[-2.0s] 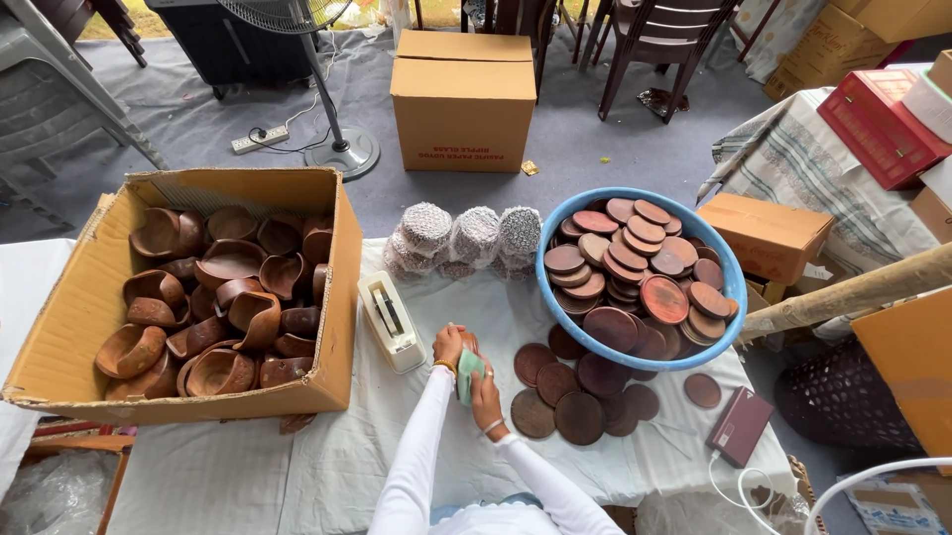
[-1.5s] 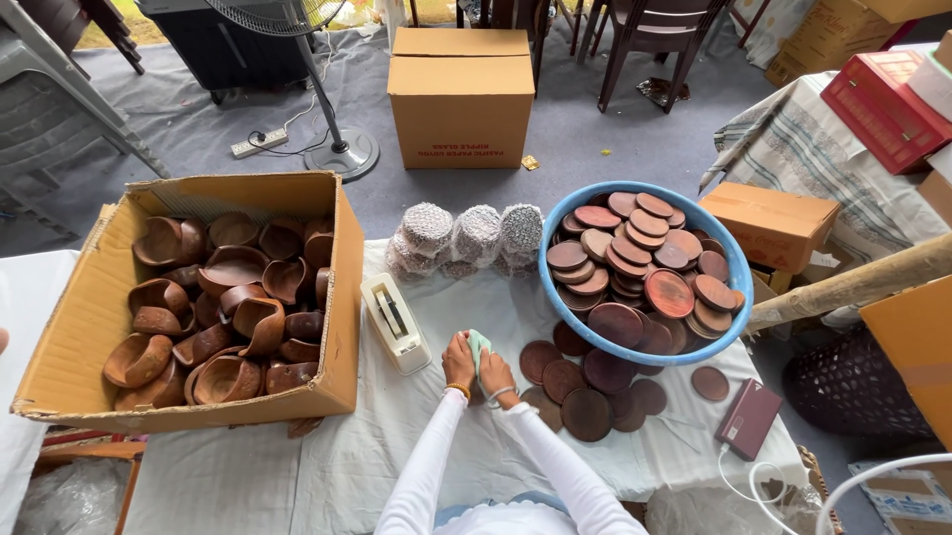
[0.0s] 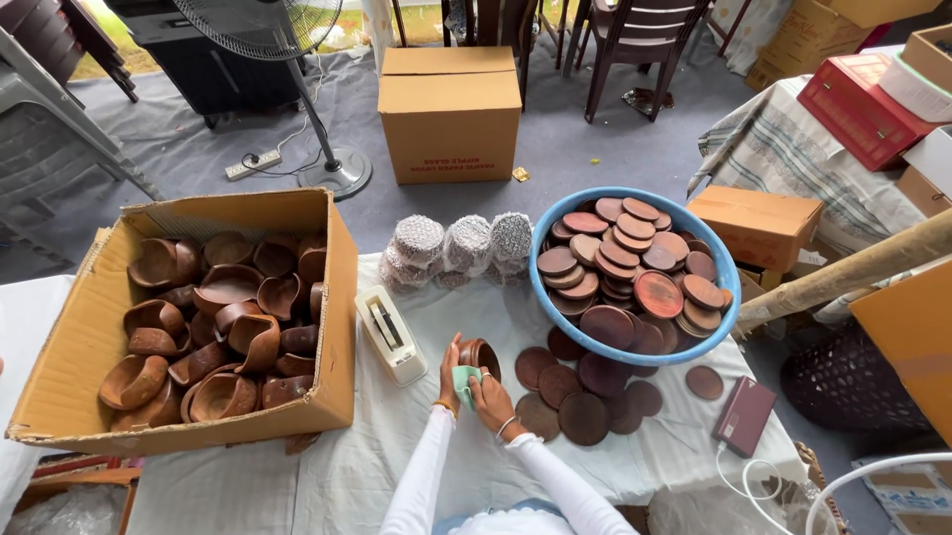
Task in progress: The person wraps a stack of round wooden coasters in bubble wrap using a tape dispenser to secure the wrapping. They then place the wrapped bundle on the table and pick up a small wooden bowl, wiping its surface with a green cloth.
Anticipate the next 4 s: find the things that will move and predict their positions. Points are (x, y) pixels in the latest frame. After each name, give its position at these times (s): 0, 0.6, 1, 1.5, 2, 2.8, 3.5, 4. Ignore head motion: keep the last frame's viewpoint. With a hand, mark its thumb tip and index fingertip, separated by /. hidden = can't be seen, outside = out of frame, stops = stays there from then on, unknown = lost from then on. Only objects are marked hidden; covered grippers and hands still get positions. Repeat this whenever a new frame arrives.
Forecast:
small wooden bowl: (479, 361) (474, 363) (491, 363) (484, 351) (506, 383) (481, 361) (489, 344) (492, 360)
green cloth: (464, 382) (477, 353) (500, 351) (489, 359) (506, 352) (467, 380) (490, 350) (498, 348)
left hand: (452, 341)/(463, 329) (462, 344)/(465, 336) (487, 344)/(488, 334) (473, 328)/(478, 326) (495, 366)/(492, 347) (462, 358)/(461, 341) (480, 339)/(477, 327) (488, 351)/(486, 335)
right hand: (471, 376)/(476, 368) (483, 351)/(483, 358) (504, 352)/(500, 358) (492, 362)/(492, 355) (502, 340)/(493, 351) (473, 368)/(481, 366) (496, 342)/(495, 352) (507, 337)/(500, 352)

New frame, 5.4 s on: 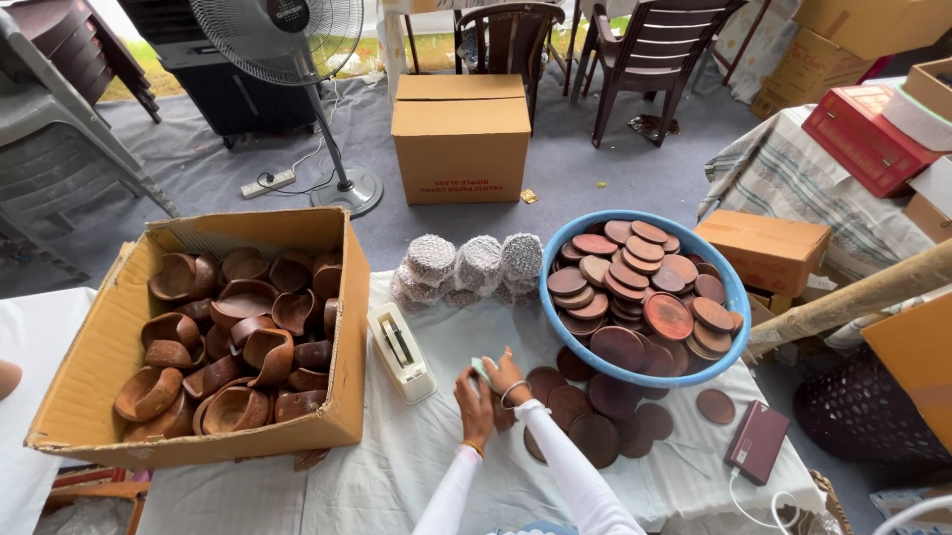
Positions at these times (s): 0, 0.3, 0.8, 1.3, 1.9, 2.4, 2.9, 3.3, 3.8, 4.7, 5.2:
small wooden bowl: (498, 403) (477, 369) (478, 387) (487, 391) (485, 390) (479, 389) (470, 385) (486, 390) (495, 349) (507, 384) (489, 379)
green cloth: (480, 369) (475, 391) (480, 369) (489, 357) (483, 364) (468, 362) (459, 412) (486, 360) (501, 364) (506, 348) (491, 377)
left hand: (486, 377)/(478, 362) (458, 353)/(467, 346) (471, 374)/(473, 358) (480, 353)/(482, 347) (479, 370)/(479, 354) (465, 362)/(461, 347) (435, 378)/(445, 366) (480, 382)/(477, 358) (491, 346)/(491, 324) (501, 385)/(501, 358) (479, 358)/(482, 345)
right hand: (484, 356)/(507, 349) (477, 380)/(501, 354) (488, 358)/(506, 352) (498, 350)/(515, 343) (493, 351)/(505, 347) (471, 358)/(496, 333) (452, 408)/(466, 372) (497, 349)/(514, 338) (508, 354)/(517, 339) (510, 335)/(512, 351) (495, 368)/(519, 340)

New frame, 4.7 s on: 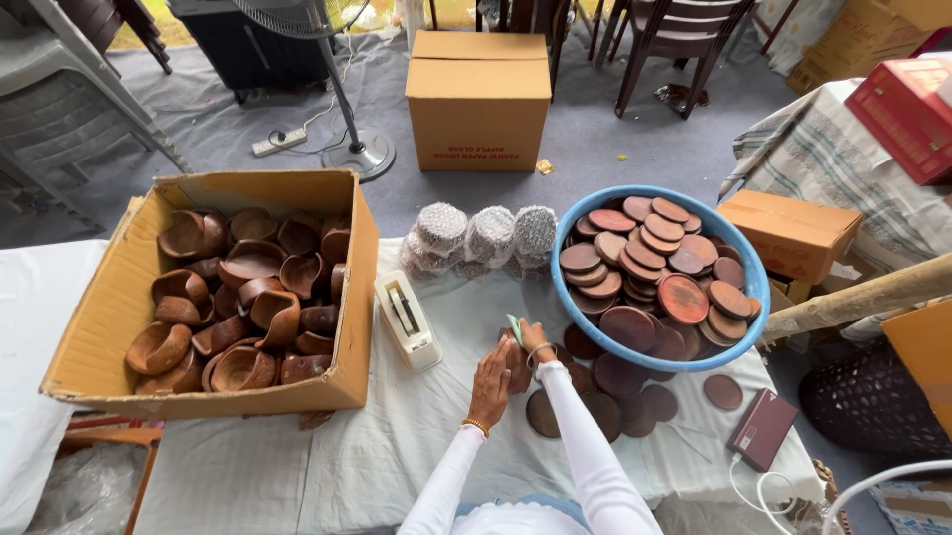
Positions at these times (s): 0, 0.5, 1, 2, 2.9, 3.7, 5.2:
small wooden bowl: (515, 366) (497, 359) (499, 376) (492, 362) (483, 354) (496, 352) (477, 355)
green cloth: (515, 328) (499, 358) (503, 350) (493, 368) (486, 358) (518, 332) (465, 342)
left hand: (509, 367)/(510, 339) (488, 337)/(491, 324) (499, 363)/(497, 342) (478, 353)/(484, 339) (472, 345)/(472, 329) (497, 347)/(487, 352) (464, 346)/(471, 344)
right hand: (520, 316)/(521, 331) (504, 349)/(529, 322) (510, 346)/(529, 332) (496, 363)/(511, 342) (493, 354)/(504, 336) (517, 337)/(529, 327) (467, 339)/(463, 320)

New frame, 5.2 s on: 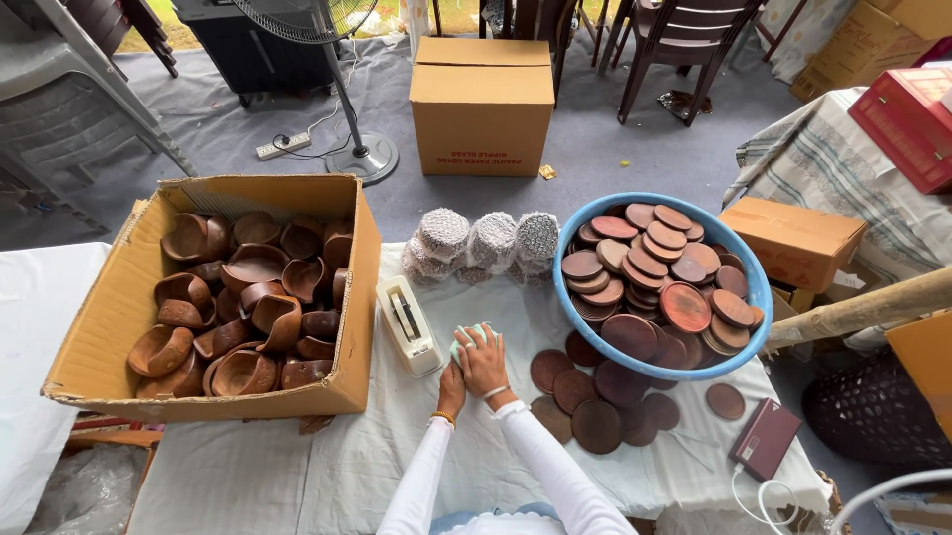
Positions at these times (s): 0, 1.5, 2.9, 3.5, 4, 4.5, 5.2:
small wooden bowl: (470, 364) (483, 377) (495, 379) (487, 387) (483, 378) stops
green cloth: (457, 351) (487, 347) (502, 347) (489, 350) (513, 380) (504, 344) (515, 359)
left hand: (457, 355)/(465, 353) (501, 403)/(475, 375) (509, 391)/(481, 372) (500, 360)/(486, 346) (497, 394)/(464, 378) (489, 363)/(470, 343) (493, 403)/(463, 380)
right hand: (459, 348)/(455, 329) (490, 346)/(486, 335) (507, 343)/(507, 349) (490, 352)/(488, 336) (515, 350)/(504, 362) (476, 358)/(472, 343) (520, 350)/(510, 359)

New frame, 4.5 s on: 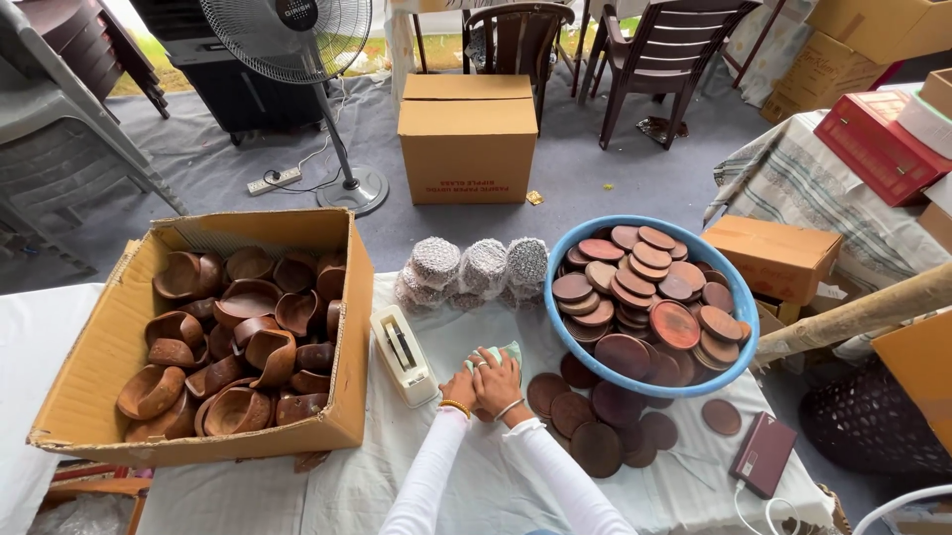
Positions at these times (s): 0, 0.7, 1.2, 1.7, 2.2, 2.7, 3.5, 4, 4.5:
small wooden bowl: (482, 398) (487, 392) (498, 400) (499, 395) (493, 394) (499, 402) stops
green cloth: (503, 355) (513, 372) (515, 359) (498, 359) (510, 361) (525, 391) (506, 363) (498, 363) (507, 370)
left hand: (488, 376)/(469, 357) (495, 415)/(464, 394) (508, 401)/(482, 376) (513, 426)/(488, 399) (508, 403)/(481, 382) (506, 428)/(486, 410) (515, 401)/(487, 378) (511, 400)/(480, 380) (514, 402)/(487, 386)
right hand: (475, 370)/(472, 356) (518, 363)/(508, 373) (497, 363)/(494, 349) (503, 353)/(499, 354) (493, 361)/(493, 349) (524, 364)/(517, 377) (518, 361)/(510, 361) (507, 357)/(505, 363) (514, 368)/(502, 367)

